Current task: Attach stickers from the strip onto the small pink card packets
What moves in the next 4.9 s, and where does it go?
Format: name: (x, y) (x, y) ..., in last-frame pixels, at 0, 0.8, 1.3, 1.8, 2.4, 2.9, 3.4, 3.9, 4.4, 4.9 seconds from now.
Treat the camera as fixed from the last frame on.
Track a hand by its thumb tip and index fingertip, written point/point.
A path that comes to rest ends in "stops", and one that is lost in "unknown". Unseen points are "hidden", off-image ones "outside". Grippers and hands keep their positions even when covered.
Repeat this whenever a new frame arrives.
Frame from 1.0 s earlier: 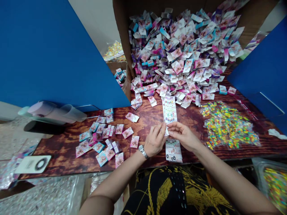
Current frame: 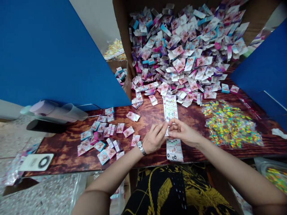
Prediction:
small pink printed box: (167, 131) (166, 130) (166, 129) (168, 127) (163, 130) (148, 138) (133, 134) stops
printed sticker sheet: hidden hidden hidden hidden hidden (172, 129) (172, 129) (166, 131) (166, 126) (170, 128)
left hand: (166, 137)/(168, 124) (165, 137)/(168, 124) (165, 137)/(168, 123) (163, 135)/(169, 124) (164, 134)/(164, 121) (148, 140)/(149, 130) (161, 140)/(162, 132) (167, 124)/(168, 121) (168, 128)/(169, 124) (172, 129)/(173, 128)
right hand: (170, 134)/(170, 126) (168, 134)/(169, 126) (168, 133)/(167, 126) (168, 134)/(166, 126) (168, 132)/(166, 123) (171, 128)/(167, 119) (172, 127)/(170, 121) (178, 143)/(171, 142) (174, 134)/(166, 130) (175, 127)/(174, 123)

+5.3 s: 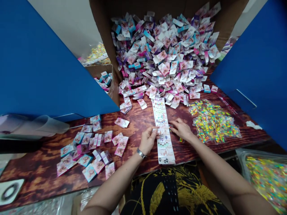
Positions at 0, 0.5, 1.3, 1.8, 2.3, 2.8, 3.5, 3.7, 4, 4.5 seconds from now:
small pink printed box: (122, 122) (122, 122) (122, 122) (121, 123) (144, 130) (148, 136) (154, 133) (154, 134) (156, 133) (156, 131)
printed sticker sheet: (158, 131) (156, 130) (154, 132) (158, 127) (151, 125) (153, 129) (157, 129) hidden hidden hidden
small bag of colorful beads: (173, 127) (176, 126) (159, 131) (158, 130) (153, 127) (154, 130) (157, 130) (156, 130) hidden hidden
left hand: (158, 130)/(159, 128) (157, 128)/(155, 127) (159, 133)/(157, 128) (124, 126)/(126, 119) (142, 123)/(149, 130) (149, 122)/(155, 130) (157, 139)/(155, 127) (154, 138)/(155, 128) (154, 136)/(157, 126) (154, 137)/(157, 129)
right hand: (172, 127)/(171, 124) (178, 122)/(176, 119) (159, 132)/(157, 128) (162, 129)/(161, 127) (157, 124)/(155, 123) (156, 130)/(154, 129) (159, 130)/(158, 129) (159, 132)/(157, 131) (161, 133)/(158, 131) (160, 131)/(158, 129)

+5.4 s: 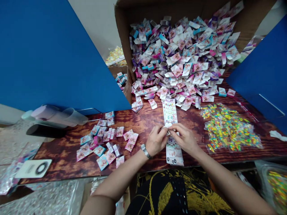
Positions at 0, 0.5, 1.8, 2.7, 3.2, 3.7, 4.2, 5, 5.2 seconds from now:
small pink printed box: (167, 131) (166, 131) hidden (141, 131) stops
small pink printed box: (152, 103) (152, 103) (152, 103) (152, 103) (152, 103) (152, 103) (152, 103) (150, 97) (157, 110)
printed sticker sheet: hidden hidden (172, 132) (168, 134) (168, 133) (167, 132) (169, 131) (171, 127) (172, 120)
small bag of colorful beads: (193, 142) (193, 142) (193, 142) (193, 142) (193, 142) (192, 141) (186, 136) (174, 125) (175, 118)
left hand: (167, 136)/(169, 129) (165, 136)/(167, 126) (155, 136)/(154, 128) (168, 132)/(169, 134) (168, 132)/(171, 130) (168, 131)/(168, 128) (169, 132)/(170, 129) (153, 104)/(155, 105) (155, 112)/(157, 108)
right hand: (172, 132)/(170, 129) (170, 131)/(167, 129) (173, 129)/(170, 123) (177, 136)/(171, 131) (172, 133)/(172, 133) (192, 138)/(189, 137) (175, 136)/(174, 137) (178, 128)/(177, 125) (178, 121)/(177, 119)

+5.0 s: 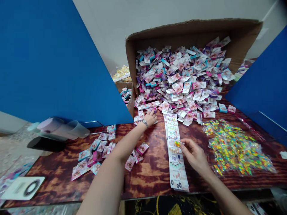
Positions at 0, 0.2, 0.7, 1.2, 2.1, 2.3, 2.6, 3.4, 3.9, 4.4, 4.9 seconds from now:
small pink printed box: (152, 112) (159, 125) (169, 131) (173, 134) (177, 137) (178, 137) (177, 136) (175, 138) stops
printed sticker sheet: (174, 144) (175, 137) (172, 132) (176, 134) hidden hidden hidden hidden hidden hidden hidden
small bag of colorful beads: (178, 144) (178, 137) (173, 131) (178, 135) hidden hidden hidden hidden hidden hidden hidden
left hand: (156, 119)/(158, 119) (157, 127)/(159, 123) (168, 137)/(170, 129) (171, 140)/(175, 130) (174, 142)/(178, 135) (175, 144)/(179, 136) (176, 142)/(177, 134) (175, 143)/(175, 131) (174, 142)/(175, 130) stops
right hand: (181, 145)/(180, 142) (181, 138)/(180, 136) (177, 133)/(175, 132) (179, 135)/(178, 133) (180, 137)/(176, 130) (179, 138)/(176, 134) (183, 139)/(181, 135) (178, 138)/(175, 135) (178, 137)/(176, 136) (181, 141)/(178, 135) (180, 143)/(177, 136)

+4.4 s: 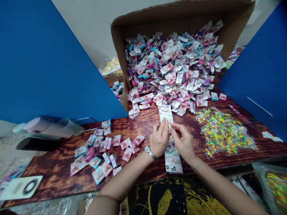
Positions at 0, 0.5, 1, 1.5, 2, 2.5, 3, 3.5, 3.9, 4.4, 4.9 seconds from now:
small pink printed box: (169, 128) (168, 129) (168, 130) (167, 131) (163, 131) (135, 135) stops
printed sticker sheet: hidden hidden hidden hidden hidden (170, 137) (165, 129) (169, 135) (164, 136) (167, 133) (164, 133)
left hand: (167, 132)/(168, 119) (166, 133)/(167, 121) (166, 135)/(166, 124) (166, 134)/(168, 124) (164, 134)/(162, 122) (141, 139)/(140, 130) (163, 134)/(173, 141) (171, 140)/(172, 142) (165, 138)/(168, 132) (168, 134)/(172, 134) (166, 132)/(166, 134)
right hand: (173, 130)/(170, 125) (172, 132)/(169, 126) (171, 131)/(168, 128) (172, 134)/(167, 127) (169, 139)/(164, 129) (170, 137)/(168, 124) (175, 140)/(169, 137) (177, 129)/(173, 127) (172, 146)/(165, 141) (171, 135)/(169, 133) (198, 132)/(197, 125)

